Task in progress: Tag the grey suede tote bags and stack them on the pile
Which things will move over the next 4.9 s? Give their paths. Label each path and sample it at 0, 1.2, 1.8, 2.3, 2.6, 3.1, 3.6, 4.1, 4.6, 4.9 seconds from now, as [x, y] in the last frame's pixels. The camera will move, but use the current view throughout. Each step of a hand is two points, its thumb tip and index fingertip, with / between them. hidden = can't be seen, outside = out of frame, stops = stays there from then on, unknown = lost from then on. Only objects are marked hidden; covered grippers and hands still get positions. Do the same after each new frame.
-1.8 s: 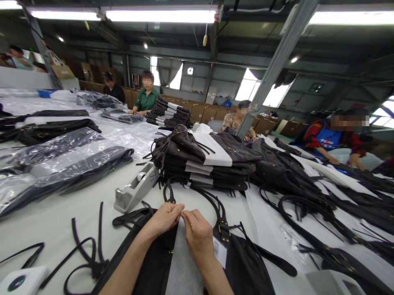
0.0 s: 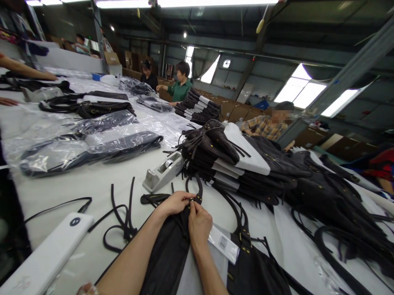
grey suede tote bag: [200, 275] [207, 267] [206, 265] [208, 266] [208, 265] [208, 267] [205, 265] [209, 259] stops
white barcode hang tag: [223, 244] [209, 245] [204, 241] [204, 244] [207, 245] [209, 247] [200, 243] [203, 209] [200, 201] [195, 212]
left hand: [189, 202]/[197, 198] [197, 193]/[198, 186] [199, 193]/[200, 184] [197, 196]/[203, 179] [198, 194]/[199, 181] [198, 204]/[198, 202] [197, 197]/[188, 203] [183, 192]/[186, 182] [194, 188]/[196, 188] [201, 206]/[201, 196]
right hand: [195, 202]/[190, 204] [197, 201]/[196, 205] [198, 200]/[196, 203] [198, 201]/[195, 203] [199, 199]/[197, 203] [200, 201]/[198, 204] [198, 206]/[196, 209] [202, 211]/[198, 201] [204, 201]/[201, 197] [197, 205]/[192, 207]

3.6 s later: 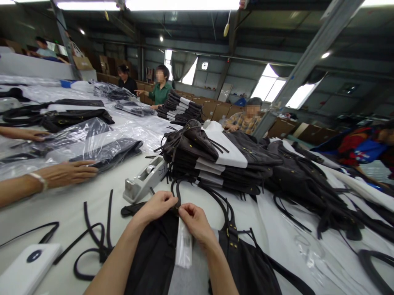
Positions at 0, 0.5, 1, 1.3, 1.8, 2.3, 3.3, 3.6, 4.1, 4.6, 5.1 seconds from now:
grey suede tote bag: [188, 270] [191, 262] [191, 262] [191, 262] [191, 262] [189, 260] outside stops
white barcode hang tag: [183, 247] [185, 210] [182, 203] [178, 215] [154, 202] [148, 217] [127, 222] stops
left hand: [178, 199]/[170, 207] [165, 196]/[167, 186] [175, 191]/[178, 190] [183, 208]/[183, 197] [147, 191]/[154, 186] [151, 210]/[157, 205] [139, 191]/[140, 182] [160, 195]/[164, 184] [213, 256]/[208, 230] [212, 259]/[208, 228] [124, 260]/[140, 217]
right hand: [180, 208]/[179, 212] [183, 213]/[179, 204] [185, 203]/[183, 199] [179, 208]/[176, 210] [182, 211]/[182, 198] [186, 207]/[184, 201] [217, 194]/[215, 181] [246, 218]/[239, 198] outside outside outside

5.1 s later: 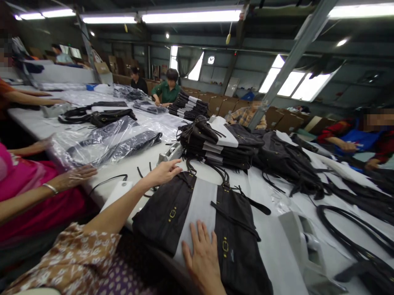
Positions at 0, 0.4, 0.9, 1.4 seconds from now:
left hand: [181, 169]/[182, 162] [135, 213]/[137, 215] [141, 210]/[141, 209] [143, 213]/[143, 214]

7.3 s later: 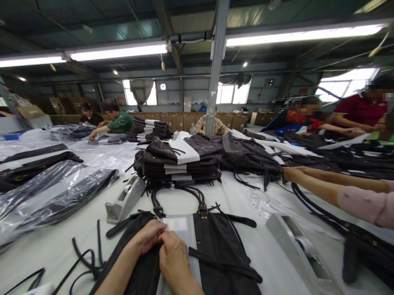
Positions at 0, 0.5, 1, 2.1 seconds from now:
left hand: [169, 224]/[163, 227] [166, 226]/[164, 227] [167, 224]/[166, 224] [161, 211]/[161, 218]
right hand: [168, 245]/[159, 242] [168, 246]/[158, 242] [167, 246]/[158, 242] [161, 248]/[152, 246]

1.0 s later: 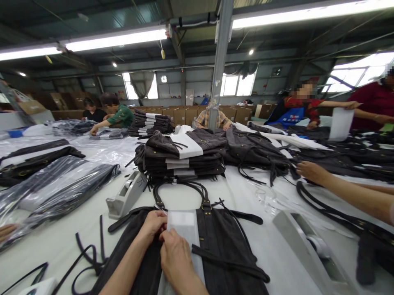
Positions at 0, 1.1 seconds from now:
left hand: [169, 220]/[168, 220] [162, 207]/[163, 215]

